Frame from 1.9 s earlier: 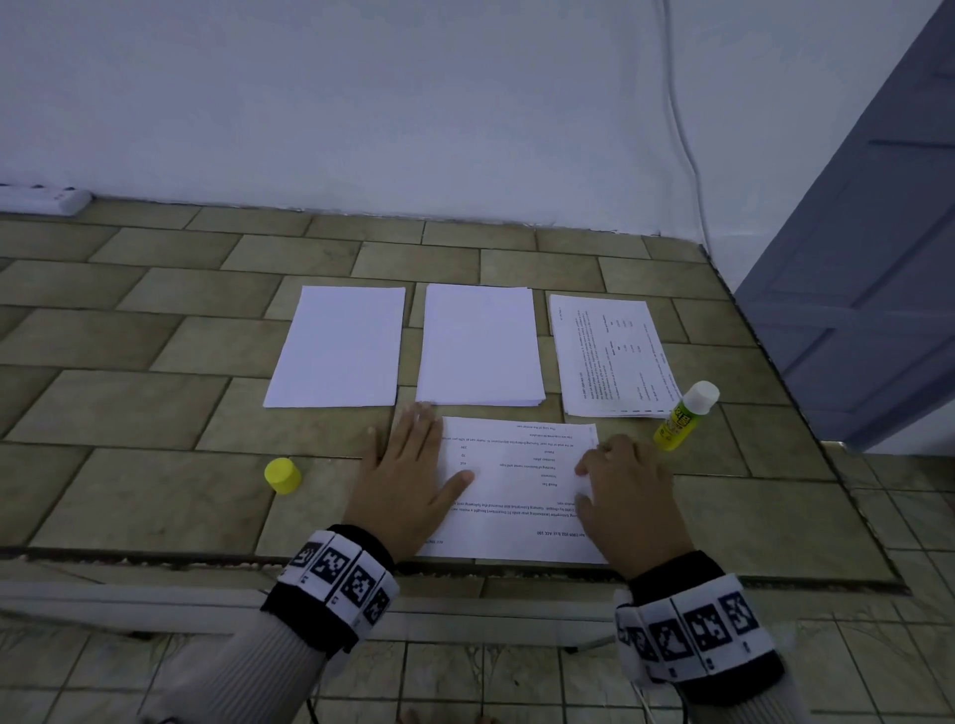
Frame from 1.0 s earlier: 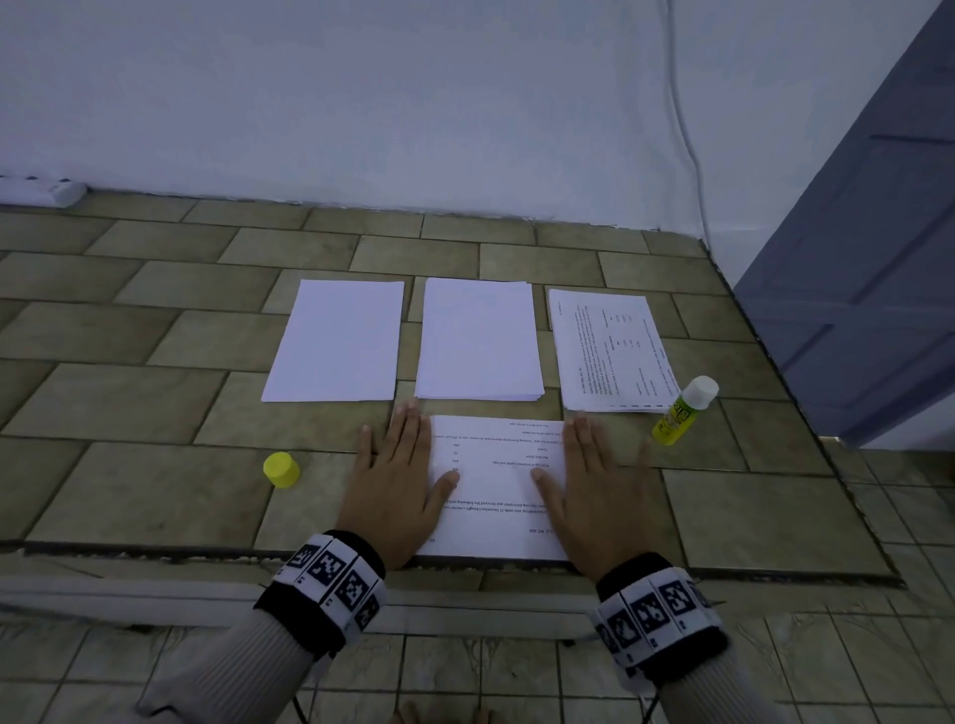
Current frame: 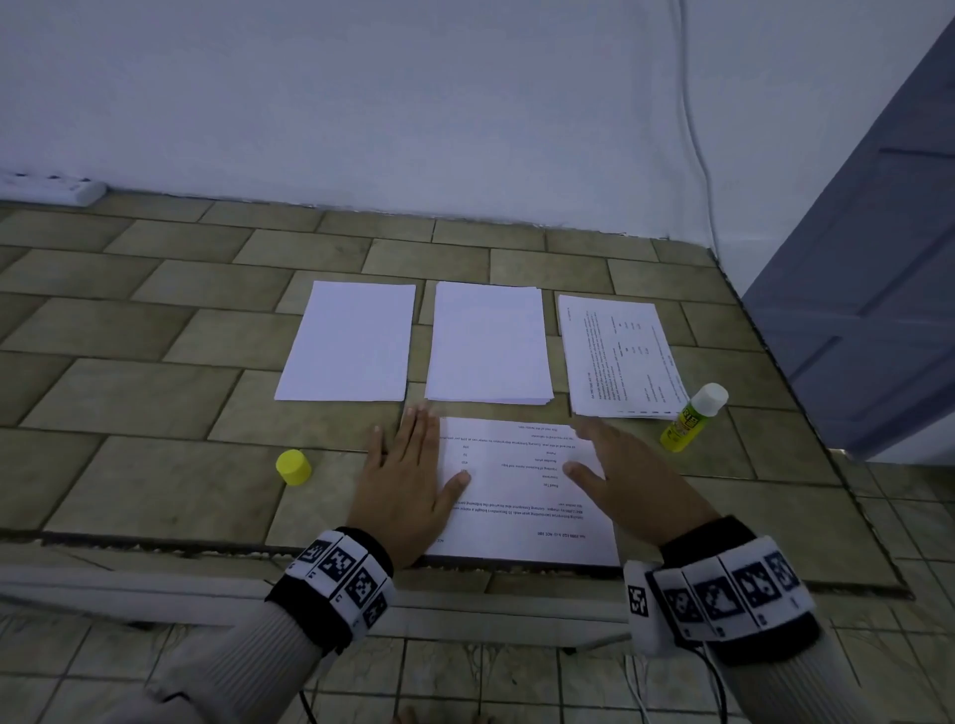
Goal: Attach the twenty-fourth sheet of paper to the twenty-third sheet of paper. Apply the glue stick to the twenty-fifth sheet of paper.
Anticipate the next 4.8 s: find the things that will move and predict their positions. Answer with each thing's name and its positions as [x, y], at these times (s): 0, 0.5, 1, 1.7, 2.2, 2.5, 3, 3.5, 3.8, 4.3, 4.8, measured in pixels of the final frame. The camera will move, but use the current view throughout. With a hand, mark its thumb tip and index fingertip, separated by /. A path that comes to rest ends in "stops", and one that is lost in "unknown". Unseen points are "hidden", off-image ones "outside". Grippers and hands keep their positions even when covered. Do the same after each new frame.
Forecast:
printed paper sheet: [510, 490] [512, 494] [524, 460] [489, 340] stops
blank white paper sheet: [351, 340] [351, 340] [351, 340] [351, 340] [351, 340] [351, 340] [351, 340] [352, 336] [352, 337] [482, 334] [527, 487]
left hand: [466, 468]/[434, 414] [484, 497]/[432, 411] [483, 495]/[427, 405] [485, 496]/[431, 407] [485, 495]/[435, 409] [485, 496]/[435, 409] [460, 403]/[437, 345] [388, 387]/[348, 365] [382, 381]/[353, 366] [440, 385]/[442, 347] [459, 531]/[497, 478]
right hand: [561, 459]/[567, 420] [565, 443]/[558, 418] [605, 396]/[589, 408] [538, 367]/[547, 346] [522, 380]/[539, 357] [522, 376]/[542, 354] [665, 351]/[735, 318] [676, 414]/[698, 408] [677, 413]/[698, 408] [676, 414]/[696, 405] [670, 420]/[690, 403]

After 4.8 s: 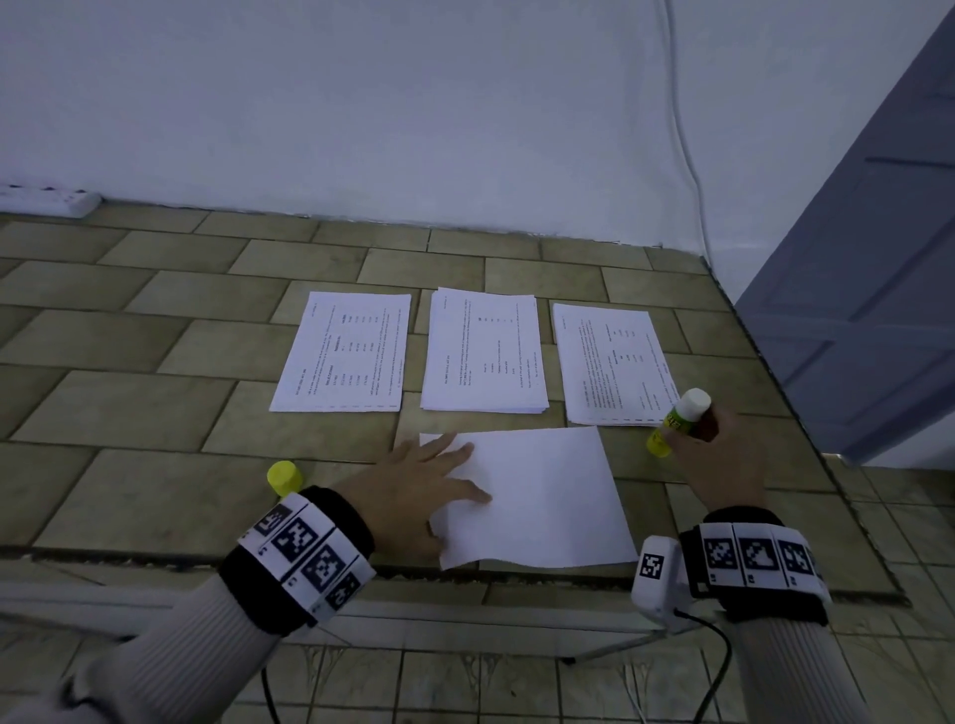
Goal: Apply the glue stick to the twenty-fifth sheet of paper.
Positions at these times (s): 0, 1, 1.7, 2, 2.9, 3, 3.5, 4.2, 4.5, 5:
blank white paper sheet: [522, 497] [506, 499] [502, 518] stops
yellow glue stick: [679, 422] [507, 420] [438, 406] [478, 410] [467, 451] [441, 453] [538, 470] [465, 512] [430, 523] [566, 546]
left hand: [455, 542]/[492, 488] [455, 514]/[433, 439] [452, 509]/[427, 447] [452, 508]/[426, 446] [455, 515]/[427, 451] [464, 524]/[429, 446] [462, 536]/[424, 439] [468, 554]/[424, 443] [464, 544]/[425, 451] [467, 554]/[420, 441]
right hand: [664, 428]/[684, 410] [498, 436]/[507, 403] [432, 426]/[441, 406] [471, 427]/[482, 413] [463, 458]/[471, 451] [434, 468]/[439, 451] [538, 453]/[548, 458] [457, 519]/[463, 502] [421, 532]/[430, 509] [553, 536]/[552, 523]

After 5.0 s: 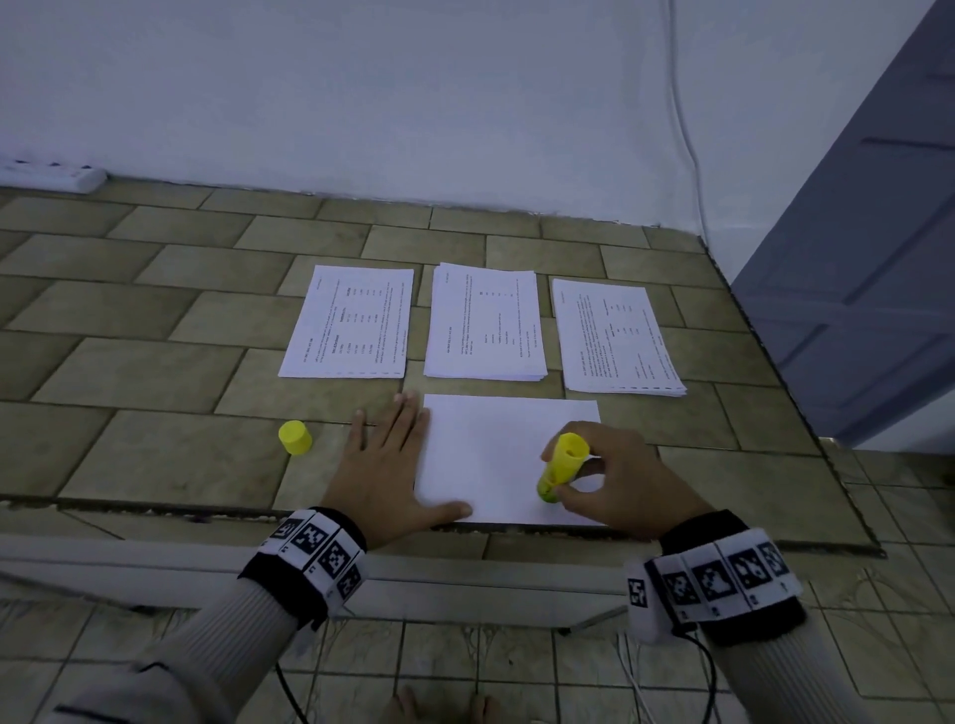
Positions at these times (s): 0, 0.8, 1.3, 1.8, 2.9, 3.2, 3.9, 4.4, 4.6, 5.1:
yellow glue stick: [561, 466] [468, 448] [432, 408] [463, 379] [511, 366] [539, 395] [611, 454] [593, 373] [615, 385] [672, 386]
right hand: [550, 485]/[550, 474] [459, 475]/[458, 449] [429, 441]/[430, 416] [464, 409]/[470, 397] [515, 392]/[516, 384] [532, 421]/[536, 411] [595, 481]/[587, 454] [582, 395]/[589, 372] [603, 401]/[617, 367] [656, 399]/[678, 388]

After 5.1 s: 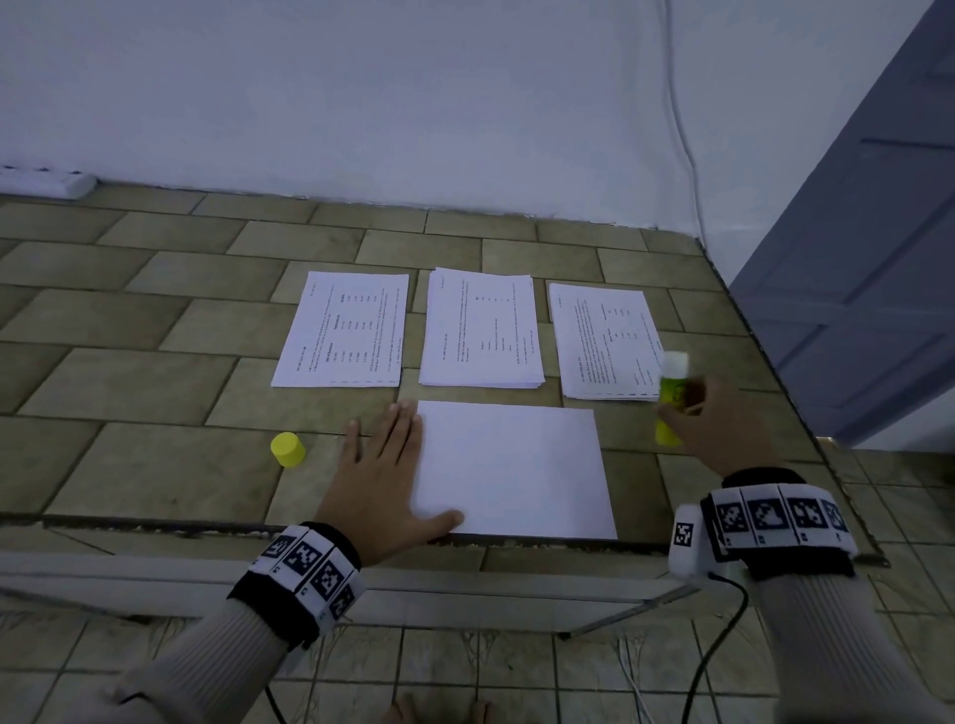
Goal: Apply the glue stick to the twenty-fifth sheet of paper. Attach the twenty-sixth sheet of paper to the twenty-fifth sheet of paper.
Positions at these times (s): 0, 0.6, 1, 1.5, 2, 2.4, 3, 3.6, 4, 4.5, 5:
printed paper sheet: [609, 340] [609, 340] [609, 334] [606, 329] [545, 294] [488, 416] [502, 423] [507, 464] stops
left hand: [461, 509]/[415, 420] [453, 499]/[413, 427] [453, 493]/[410, 429] [453, 492]/[410, 430] [417, 423]/[406, 398] [403, 388]/[403, 366] [417, 437]/[433, 412] [434, 473]/[438, 455] stops
right hand: [655, 407]/[677, 395] [634, 451]/[657, 472] [577, 386]/[596, 378] [597, 369]/[606, 370] [553, 352]/[564, 338] [548, 457]/[541, 422] [589, 448]/[581, 422] [585, 487]/[583, 458] stops

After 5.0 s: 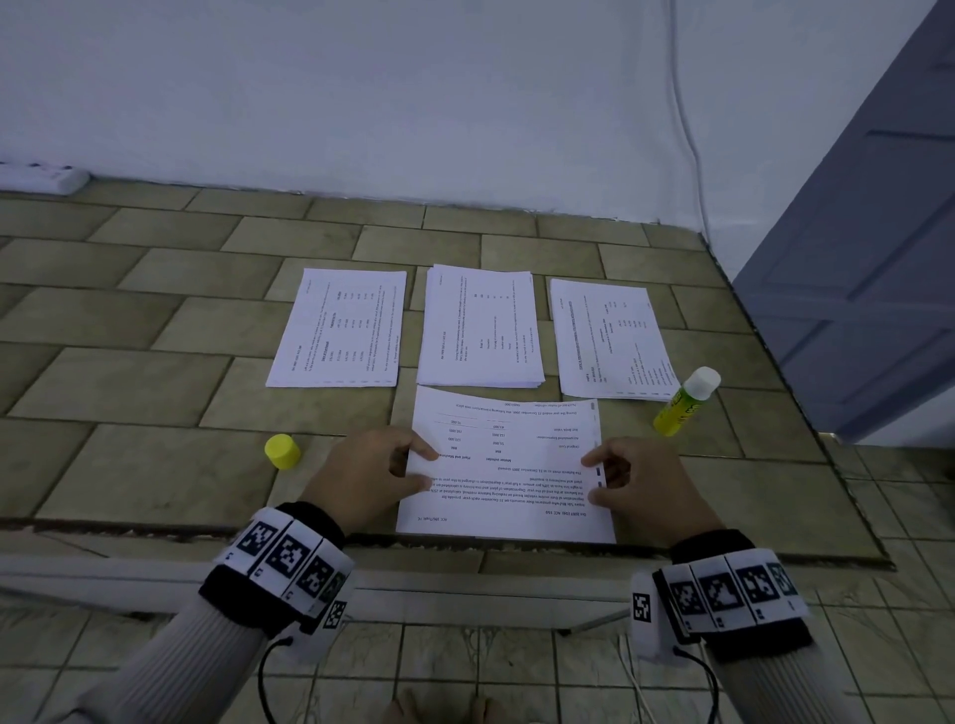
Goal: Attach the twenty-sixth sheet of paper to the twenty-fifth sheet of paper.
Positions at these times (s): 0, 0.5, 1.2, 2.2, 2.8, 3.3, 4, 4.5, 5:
printed paper sheet: [506, 466] [503, 470] [501, 469] [501, 469] [502, 471] [508, 474] [515, 465] [507, 314] [480, 325]
left hand: [429, 479]/[434, 459] [455, 445]/[430, 399] [448, 450]/[426, 407] [449, 448]/[425, 412] [472, 470]/[424, 399] [476, 473]/[426, 407] [474, 469]/[424, 402] [473, 470]/[419, 396] [473, 472]/[434, 409]
right hand: [588, 494]/[583, 463] [569, 471]/[570, 449] [534, 455]/[554, 406] [569, 452]/[593, 410] [533, 444]/[533, 402] [557, 418]/[551, 404] [585, 392]/[571, 403] [575, 325]/[570, 308] [523, 357]/[532, 334]

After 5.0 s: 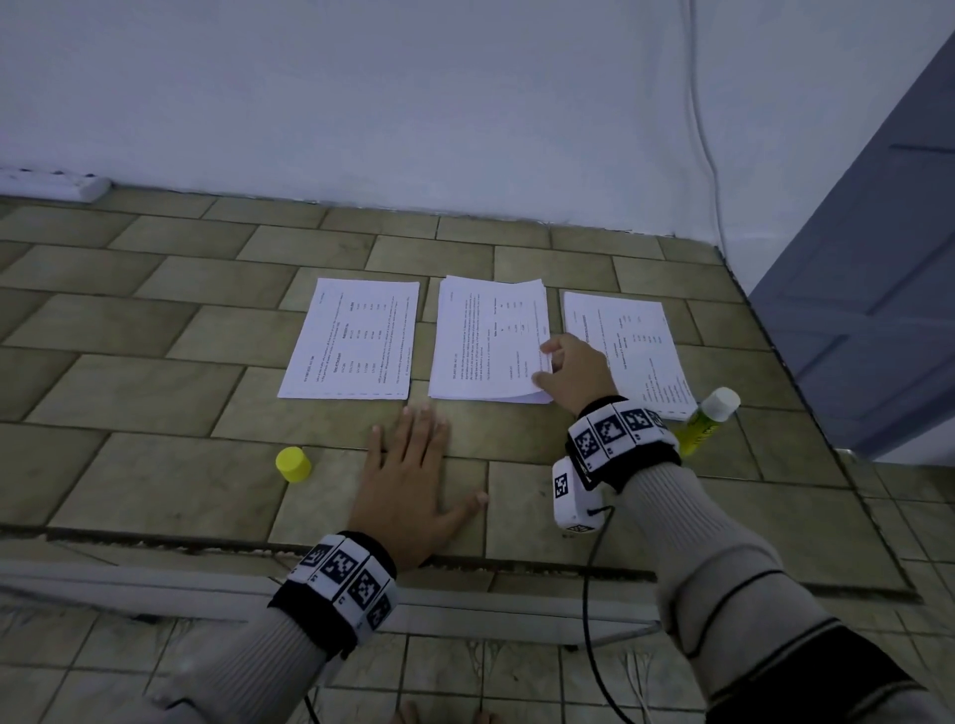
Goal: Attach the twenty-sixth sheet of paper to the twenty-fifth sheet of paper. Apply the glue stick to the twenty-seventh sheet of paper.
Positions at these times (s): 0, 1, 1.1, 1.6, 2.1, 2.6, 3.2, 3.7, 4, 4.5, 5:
printed paper sheet with table: [355, 339] [355, 339] [355, 339] [355, 339] [358, 332] [405, 294] [513, 472] [509, 479] [505, 484] [485, 484] [485, 484]
yellow glue stick: [706, 421] [706, 421] [706, 421] [706, 421] [697, 421] [694, 420] [692, 419] [652, 419] [592, 403] [465, 385] [431, 389]
left hand: [484, 490]/[445, 423] [484, 480]/[444, 417] [484, 464]/[449, 420] [410, 362]/[368, 341] [396, 379]/[368, 368] [402, 316]/[384, 287] [446, 535]/[478, 487] [463, 494]/[433, 424] [454, 505]/[433, 433] stops
right hand: [535, 372]/[545, 348] [545, 358]/[556, 339] [576, 345]/[580, 329] [667, 393]/[741, 373] [678, 406]/[701, 400] [676, 421]/[698, 416] [671, 433]/[695, 414] [638, 422]/[659, 393] [578, 414]/[591, 384] [451, 396]/[464, 386] [426, 403]/[437, 382]

